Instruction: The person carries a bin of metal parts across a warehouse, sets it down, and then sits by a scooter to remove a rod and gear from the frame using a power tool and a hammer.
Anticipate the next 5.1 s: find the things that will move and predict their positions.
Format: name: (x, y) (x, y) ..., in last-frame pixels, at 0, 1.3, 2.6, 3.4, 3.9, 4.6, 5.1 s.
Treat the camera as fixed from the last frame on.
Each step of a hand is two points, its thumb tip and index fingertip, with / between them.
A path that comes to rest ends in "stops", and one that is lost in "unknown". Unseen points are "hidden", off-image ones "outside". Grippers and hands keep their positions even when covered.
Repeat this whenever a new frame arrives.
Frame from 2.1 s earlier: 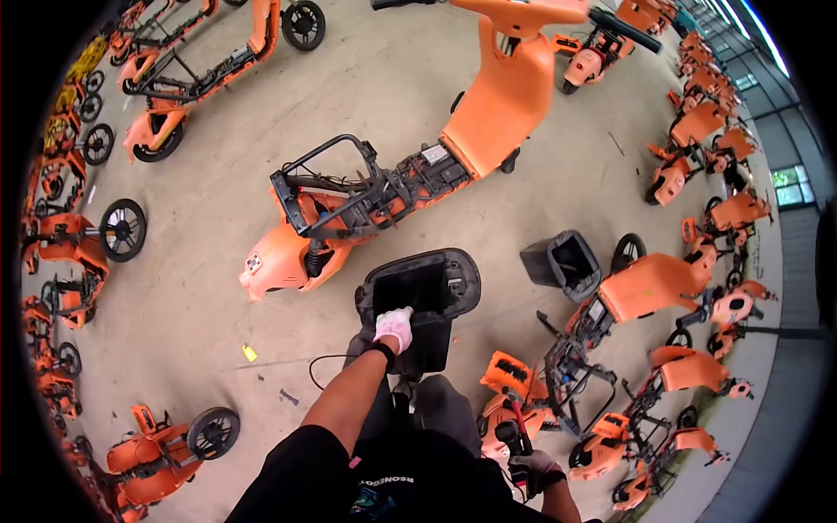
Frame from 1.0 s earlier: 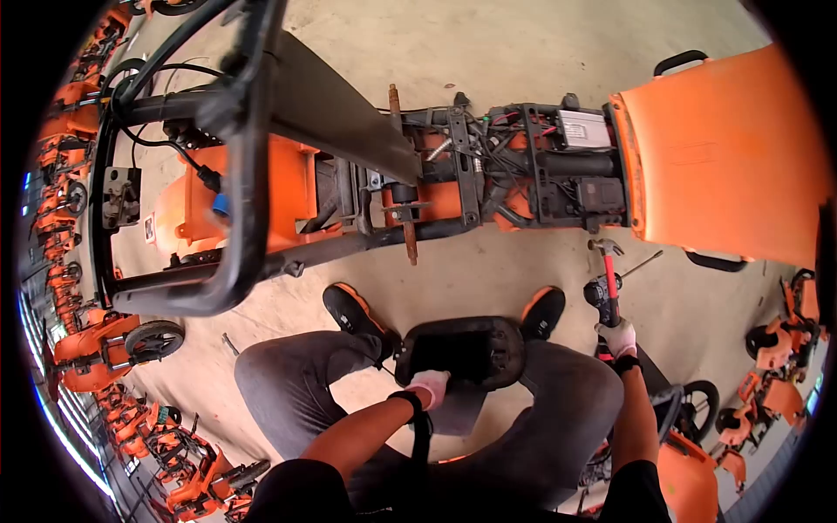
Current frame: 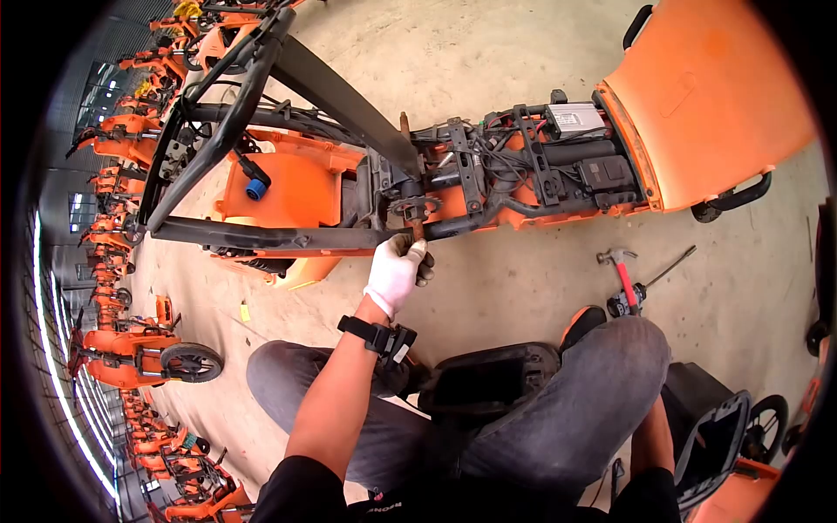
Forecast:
red-handled claw hammer: (625, 280) (562, 245) stops
cordless impact driver with long bit: (626, 302) (670, 298) (478, 132) (461, 115) (425, 110) (399, 95) (400, 92)
left hand: (425, 238)/(426, 245) (418, 234)/(424, 238) (430, 229)/(432, 229) stops
right hand: (628, 325)/(639, 318) (651, 334)/(664, 323) (568, 205)/(548, 178) (563, 184)/(543, 160) (525, 166)/(517, 147) (499, 149)/(495, 128) (506, 146)/(507, 133)

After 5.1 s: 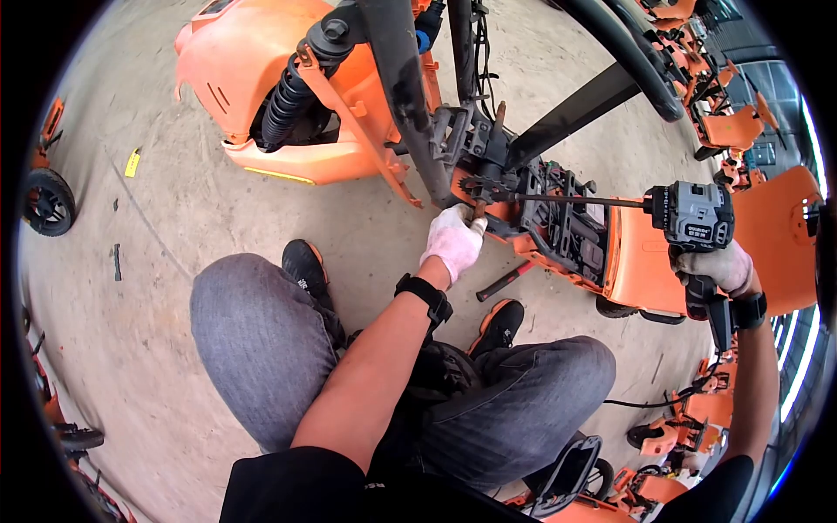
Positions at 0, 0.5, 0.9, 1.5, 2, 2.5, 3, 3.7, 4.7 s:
red-handled claw hammer: (511, 276) (511, 276) (511, 276) (511, 276) (513, 278) (506, 280) (513, 282) (557, 332) (553, 256)
cordless impact driver with long bit: (694, 216) (703, 363) (573, 369) (545, 355) (538, 355) stops
left hand: (478, 216)/(476, 219) (483, 216)/(479, 219) (484, 221)/(482, 230) (483, 228)/(472, 218) (484, 202)/(472, 191) (492, 185)/(479, 186) (490, 212)/(483, 219) (483, 218)/(487, 227) (485, 223)/(485, 234)
right hand: (685, 263)/(680, 253) (683, 392)/(683, 370) (565, 388)/(579, 378) (544, 347)/(548, 344) (500, 282)/(508, 269) (494, 283)/(499, 288) (501, 286)/(504, 287) (561, 369)/(567, 361) (567, 305)/(569, 299)

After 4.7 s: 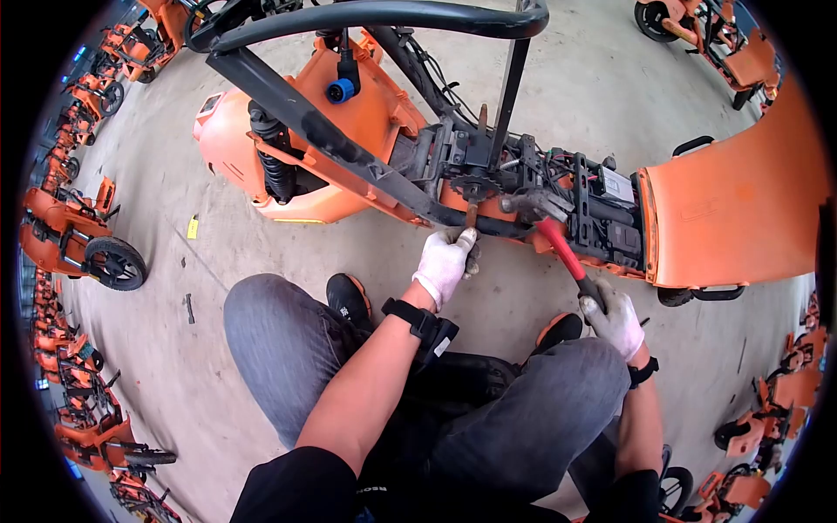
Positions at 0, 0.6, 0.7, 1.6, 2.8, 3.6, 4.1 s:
red-handled claw hammer: (560, 246) (500, 314) (501, 313) (549, 297) (531, 264) (511, 302) (520, 236)
left hand: (473, 227)/(479, 237) (471, 231)/(480, 241) (471, 232)/(477, 243) (382, 130)/(388, 127) (351, 24)/(311, 19) (343, 20)/(304, 17) (348, 26)/(309, 20)
right hand: (580, 297)/(588, 290) (533, 333)/(537, 321) (533, 332)/(539, 324) (600, 312)/(615, 295) (565, 296)/(586, 274) (560, 299)/(581, 278) (561, 263)/(586, 248)

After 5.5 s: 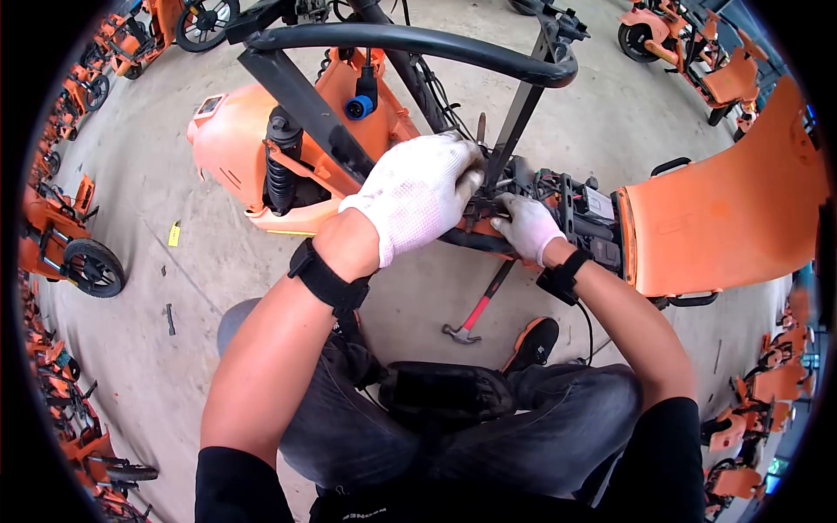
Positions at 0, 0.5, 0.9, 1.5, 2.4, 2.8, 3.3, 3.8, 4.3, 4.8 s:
metal gear with short rusty rod: (481, 209) (476, 207) (482, 212) (482, 212) (499, 197) (501, 251) (477, 308) (546, 313) (574, 325) (604, 323)
left hand: (473, 170)/(475, 154) (452, 193)/(456, 178) (457, 230)/(471, 179) (468, 228)/(468, 196) (472, 205)/(475, 196) (484, 264)/(482, 250) (428, 317)/(425, 314) (390, 236)/(385, 233) (430, 291)/(429, 286) (595, 315)/(596, 311)
right hand: (498, 215)/(501, 205) (495, 207)/(491, 200) (496, 210)/(491, 201) (499, 210)/(496, 203) (518, 204)/(515, 195) (510, 248)/(500, 238) (494, 297)/(489, 292) (560, 313)/(555, 307) (580, 330)/(579, 329) (612, 332)/(607, 311)

